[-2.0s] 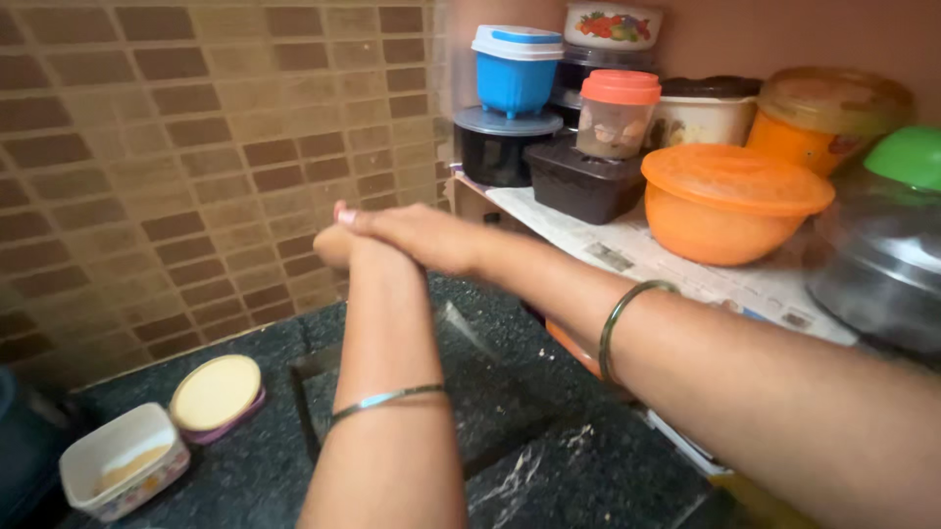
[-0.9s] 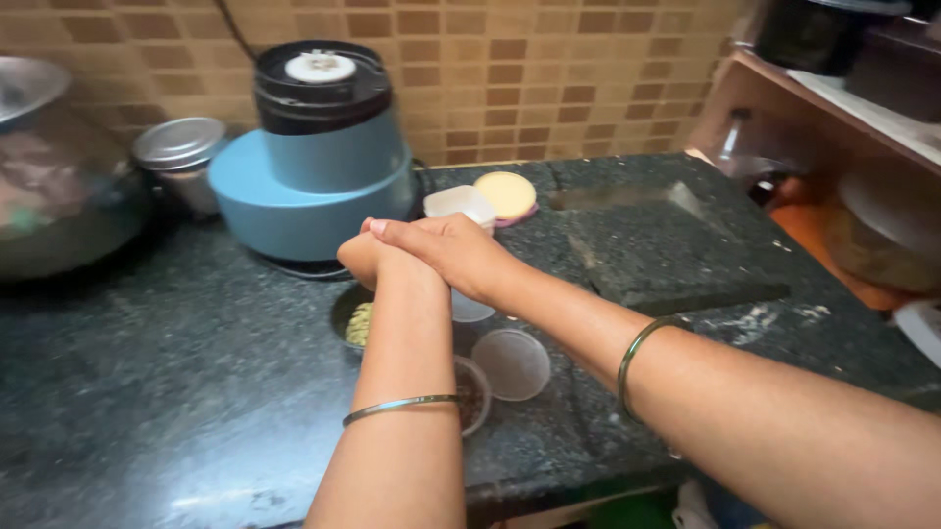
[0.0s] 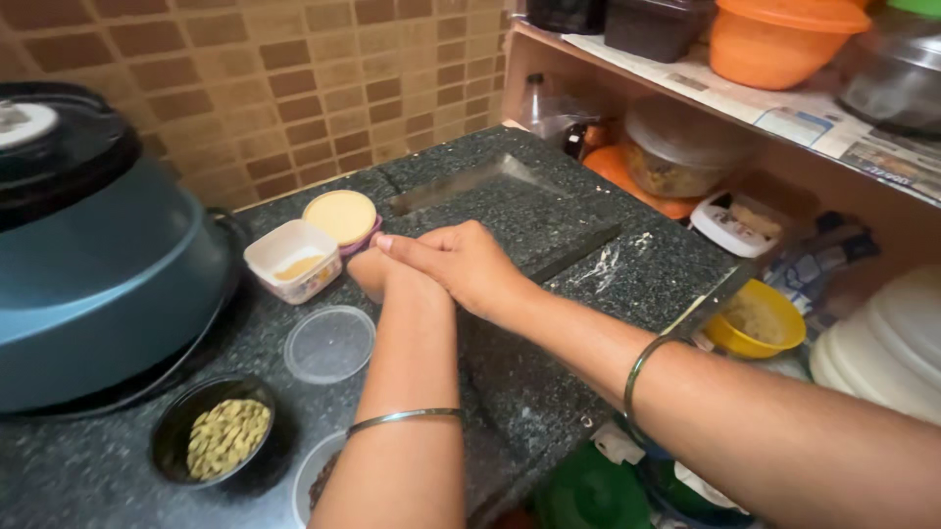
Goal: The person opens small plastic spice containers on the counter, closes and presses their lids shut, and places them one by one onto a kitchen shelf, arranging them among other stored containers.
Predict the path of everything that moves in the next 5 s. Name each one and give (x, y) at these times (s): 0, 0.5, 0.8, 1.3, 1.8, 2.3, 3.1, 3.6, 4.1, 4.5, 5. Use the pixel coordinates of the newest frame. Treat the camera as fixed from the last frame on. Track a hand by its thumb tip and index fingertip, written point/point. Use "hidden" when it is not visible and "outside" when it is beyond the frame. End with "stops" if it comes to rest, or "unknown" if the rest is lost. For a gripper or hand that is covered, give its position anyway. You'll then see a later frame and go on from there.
white floral square container: (293, 262) (293, 262) (310, 264) (307, 270) (292, 260) (291, 268) (305, 283) (330, 266) stops
round cream lid: (340, 217) (340, 217) (340, 217) (359, 226) (358, 226) (357, 222) (375, 207) stops
square purple lid: (362, 241) (362, 241) (362, 241) (362, 241) (362, 241) (362, 241) (362, 241) (376, 239) (392, 268) (414, 295) (413, 295)
left hand: (370, 242)/(385, 234) (293, 233)/(303, 236) (283, 279)/(261, 267) (280, 288)/(258, 282) (262, 279)/(261, 269) (257, 296)/(257, 278) (273, 309)/(271, 288) (303, 287)/(311, 282) (321, 287)/(323, 288) (327, 285)/(308, 288) (296, 266)/(309, 268)
right hand: (386, 244)/(394, 273) (413, 252)/(407, 223) (391, 259)/(373, 241) (386, 232)/(389, 217) (380, 242)/(380, 209) (385, 217)/(403, 215) (409, 189)/(405, 185) (399, 259)/(380, 250) (429, 283)/(427, 274) (452, 279)/(442, 275) (391, 301)/(364, 247)

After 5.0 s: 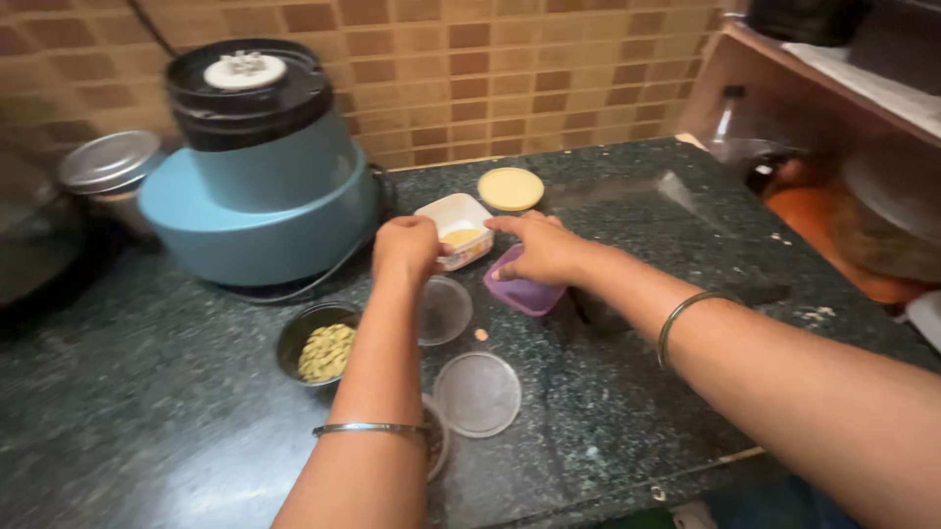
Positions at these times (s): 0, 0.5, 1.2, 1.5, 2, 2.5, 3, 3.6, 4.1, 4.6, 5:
white floral square container: (456, 231) (457, 231) (651, 170) (779, 200) (783, 200) (673, 218) (706, 222) (802, 255) (837, 275) (631, 228) (498, 246)
left hand: (427, 225)/(437, 230) (408, 230)/(415, 229) (641, 159)/(624, 164) (768, 182)/(761, 194) (772, 179)/(763, 190) (649, 185)/(662, 198) (668, 169)/(666, 189) (761, 194)/(768, 214) (796, 200)/(806, 220) (587, 182)/(588, 208) (440, 210)/(459, 240)
right hand: (501, 281)/(490, 223) (489, 248)/(492, 234) (665, 208)/(688, 173) (820, 190)/(862, 133) outside (714, 153)/(673, 180) (749, 172)/(711, 192) (880, 211)/(826, 232) (923, 228)/(868, 252) (680, 179)/(646, 197) (531, 195)/(507, 211)

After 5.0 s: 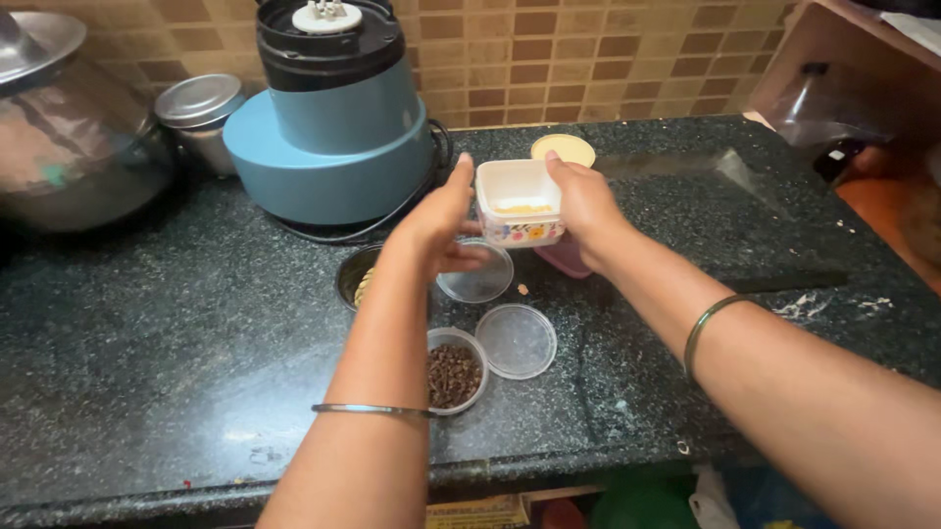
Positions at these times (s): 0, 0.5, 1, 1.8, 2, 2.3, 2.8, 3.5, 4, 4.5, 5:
white floral square container: (519, 203) (659, 182) outside hidden hidden hidden hidden hidden hidden hidden hidden
left hand: (465, 163)/(482, 196) (615, 127)/(632, 162) outside unknown
right hand: (554, 153)/(530, 169) (697, 132)/(678, 151) outside unknown

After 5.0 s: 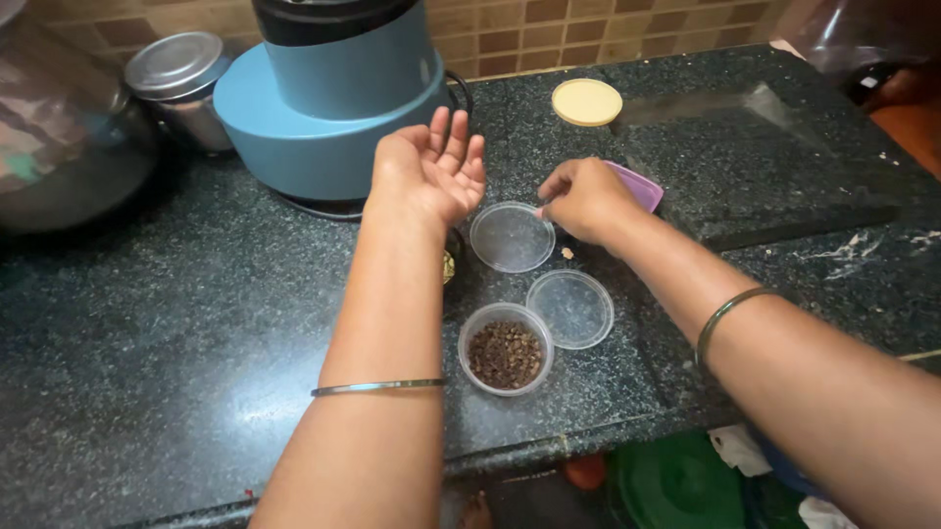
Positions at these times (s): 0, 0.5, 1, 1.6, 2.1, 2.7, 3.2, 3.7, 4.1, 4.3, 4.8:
square purple lid: (635, 187) (599, 186) (910, 48) outside (693, 224) (719, 246) (719, 246) (719, 246) (695, 239) (699, 235) (714, 264)
black bowl of cardamom: (450, 262) (450, 262) (450, 262) (450, 262) (450, 262) (419, 242) (397, 281) stops
clear cup of cloves: (506, 350) (506, 350) (506, 350) (506, 350) (506, 350) (538, 349) (495, 317) (520, 292) stops
left hand: (428, 130)/(446, 108) (495, 94)/(516, 76) (861, 34)/(873, 36) outside (566, 106)/(557, 112) (426, 198)/(422, 198) (405, 179)/(409, 176) (534, 124)/(528, 139) (582, 122)/(576, 133) (603, 128)/(596, 139) (752, 267)/(719, 204)
right hand: (539, 217)/(546, 196) (606, 203)/(608, 206) outside outside (718, 259)/(707, 249) (544, 319)/(552, 310) (518, 285)/(529, 286) (613, 283)/(603, 285) (711, 210)/(722, 200) (714, 227)/(727, 217) (719, 209)/(718, 216)

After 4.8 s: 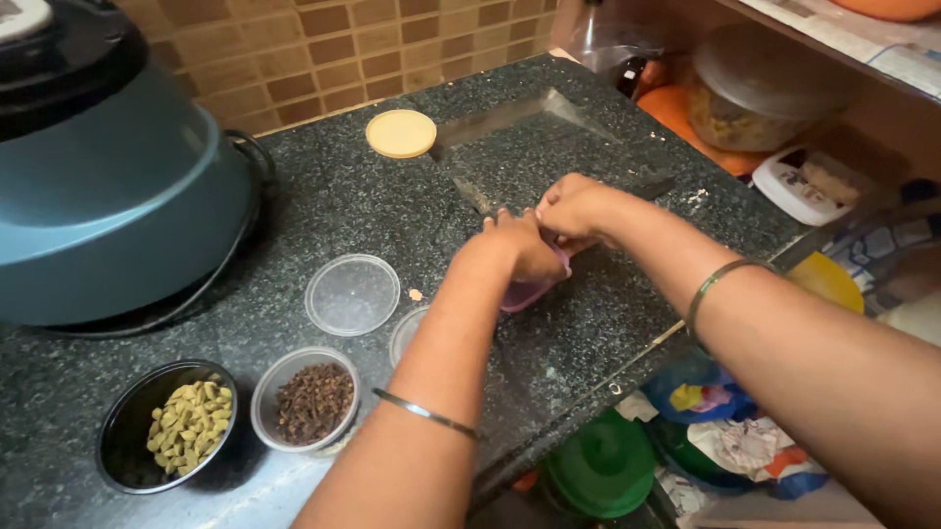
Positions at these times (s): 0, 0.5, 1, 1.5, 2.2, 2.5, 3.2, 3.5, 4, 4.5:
round cream lid: (400, 132) (400, 132) (400, 132) (400, 132) (400, 132) (400, 132) (400, 132) (400, 132) (455, 125) (690, 84)
square purple lid: (532, 285) (485, 214) (453, 235) stops
left hand: (570, 273)/(534, 218) (512, 242)/(464, 178) (731, 150)/(704, 151) (735, 188)/(714, 203) (710, 191)/(690, 207) (707, 188)/(690, 203) (708, 171)/(694, 193) (522, 136)/(516, 127) (402, 172)/(391, 157) (638, 39)/(638, 72)
right hand: (535, 223)/(536, 229) (524, 210)/(538, 241) (543, 220)/(547, 229) (542, 219)/(547, 233) (535, 216)/(540, 230) (534, 216)/(541, 229) (586, 190)/(560, 214) (484, 131)/(464, 143) (468, 112)/(476, 103) (726, 108)/(715, 81)

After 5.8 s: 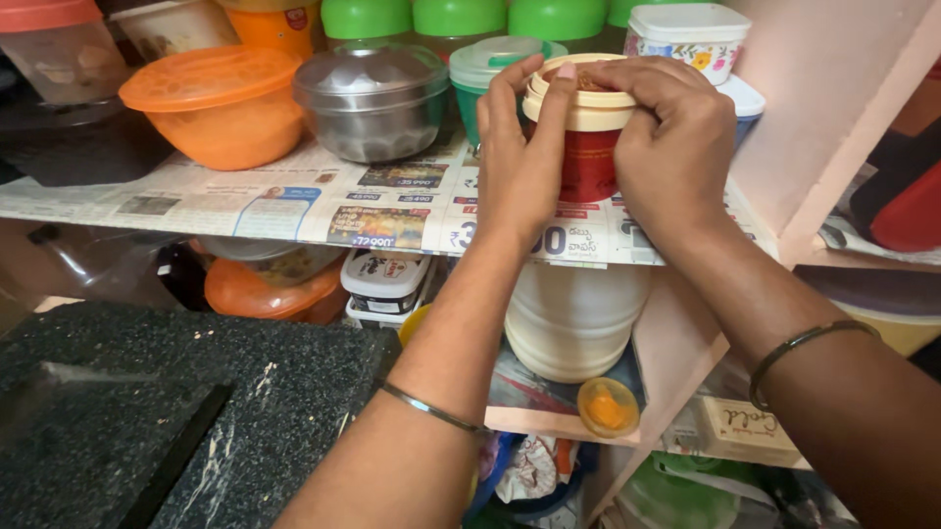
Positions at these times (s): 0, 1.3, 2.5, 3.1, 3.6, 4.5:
round cream lid: (585, 81) (543, 90) (567, 109) (559, 109) hidden hidden
left hand: (565, 79)/(534, 59) (545, 88)/(524, 68) (523, 95)/(514, 75) (397, 195)/(390, 140) (57, 399)/(81, 335) outside
right hand: (656, 112)/(604, 78) (560, 90)/(558, 86) (509, 77)/(528, 80) (484, 68)/(551, 67) (75, 324)/(171, 202) unknown

